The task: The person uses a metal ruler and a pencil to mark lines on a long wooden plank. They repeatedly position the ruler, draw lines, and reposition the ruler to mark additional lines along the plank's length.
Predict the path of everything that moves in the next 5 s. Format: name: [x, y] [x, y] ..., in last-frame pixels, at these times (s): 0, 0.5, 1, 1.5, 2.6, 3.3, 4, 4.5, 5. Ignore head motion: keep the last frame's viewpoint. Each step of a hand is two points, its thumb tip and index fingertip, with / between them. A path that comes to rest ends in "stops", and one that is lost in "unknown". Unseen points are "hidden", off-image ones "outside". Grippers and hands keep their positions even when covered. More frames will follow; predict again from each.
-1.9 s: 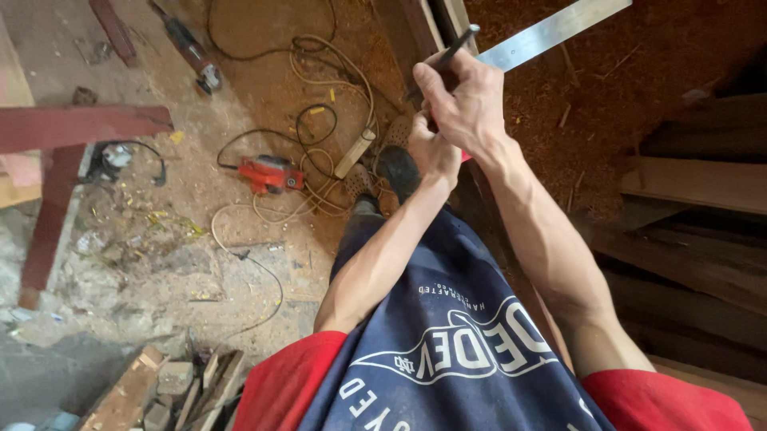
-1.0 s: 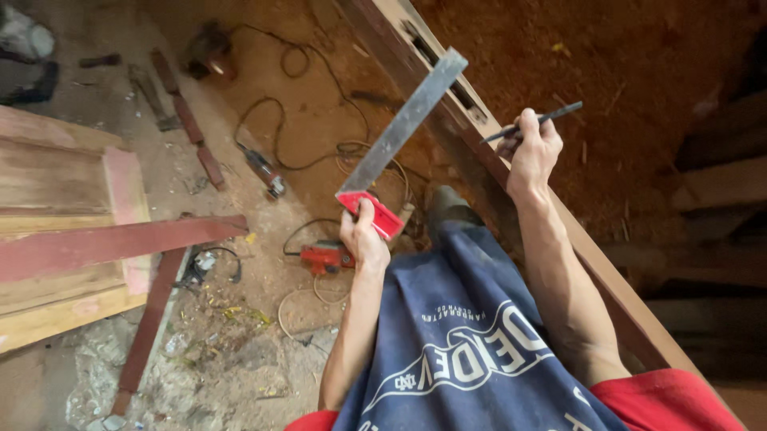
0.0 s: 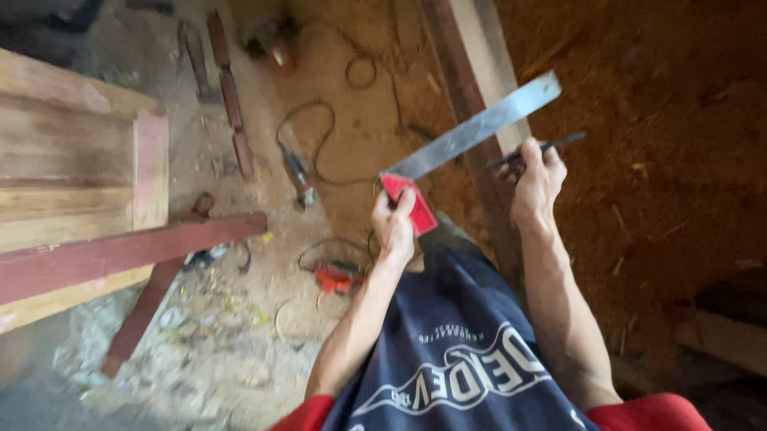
metal try square with red handle: [455, 141] [447, 85] outside outside outside outside outside outside outside
black pencil: [536, 150] [520, 95] [531, 47] outside outside outside outside outside outside
left hand: [409, 191]/[405, 184] [401, 137]/[397, 136] [397, 50]/[394, 51] outside/[431, 2] outside outside outside outside outside/[441, 9]
right hand: [530, 140]/[520, 148] [516, 82]/[511, 95] [524, 37]/[523, 49] outside outside outside outside outside outside

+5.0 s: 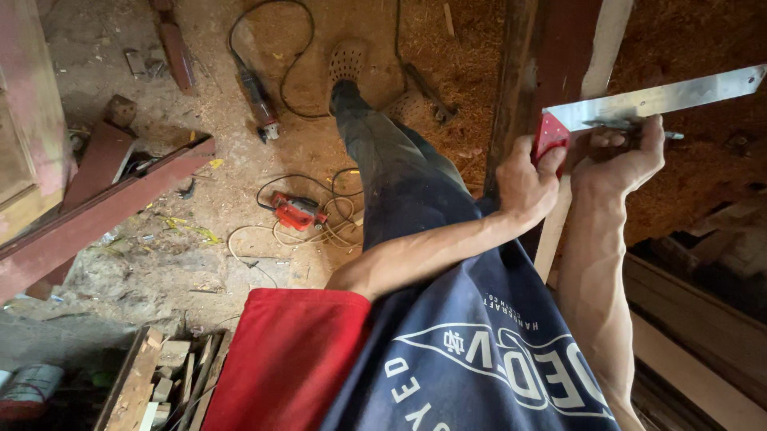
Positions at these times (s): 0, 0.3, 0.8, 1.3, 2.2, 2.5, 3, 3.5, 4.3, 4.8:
metal try square with red handle: [630, 104] [617, 122] [620, 125] [618, 118] [595, 119] [633, 112] outside outside outside outside
black pencil: [633, 128] [638, 144] [627, 157] [622, 153] [677, 98] [611, 128] [645, 109] outside outside outside
left hand: [561, 146]/[543, 141] [552, 159]/[534, 149] [552, 159]/[532, 153] [551, 152]/[529, 143] [546, 151]/[528, 147] [542, 146]/[525, 142] outside outside outside outside
right hand: [665, 119]/[637, 128] [668, 135]/[644, 139] [649, 148]/[629, 152] [643, 147]/[621, 151] [661, 90]/[656, 100] [593, 127]/[591, 130] [653, 94]/[636, 104] outside outside outside

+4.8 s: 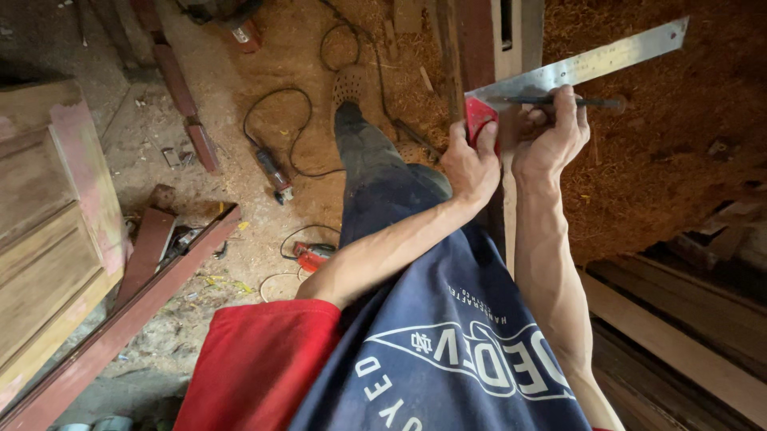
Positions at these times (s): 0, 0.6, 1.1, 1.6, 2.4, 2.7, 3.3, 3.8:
metal try square with red handle: [554, 75] [552, 69] [553, 67] [513, 79] [552, 60] [552, 59] [551, 59] [514, 69]
black pencil: [562, 101] [563, 103] [561, 102] [557, 49] [566, 96] [559, 96] [558, 90] [582, 27]
left hand: [492, 121]/[475, 119] [489, 116]/[474, 114] [489, 113]/[473, 115] [487, 113]/[470, 112] [489, 106]/[473, 105] [486, 108]/[471, 107] stops
right hand: [572, 89]/[557, 97] [572, 90]/[558, 98] [566, 89]/[555, 96] [544, 41]/[543, 55] [575, 81]/[560, 89] [567, 85]/[555, 95] [564, 72]/[551, 81] [569, 21]/[569, 27]

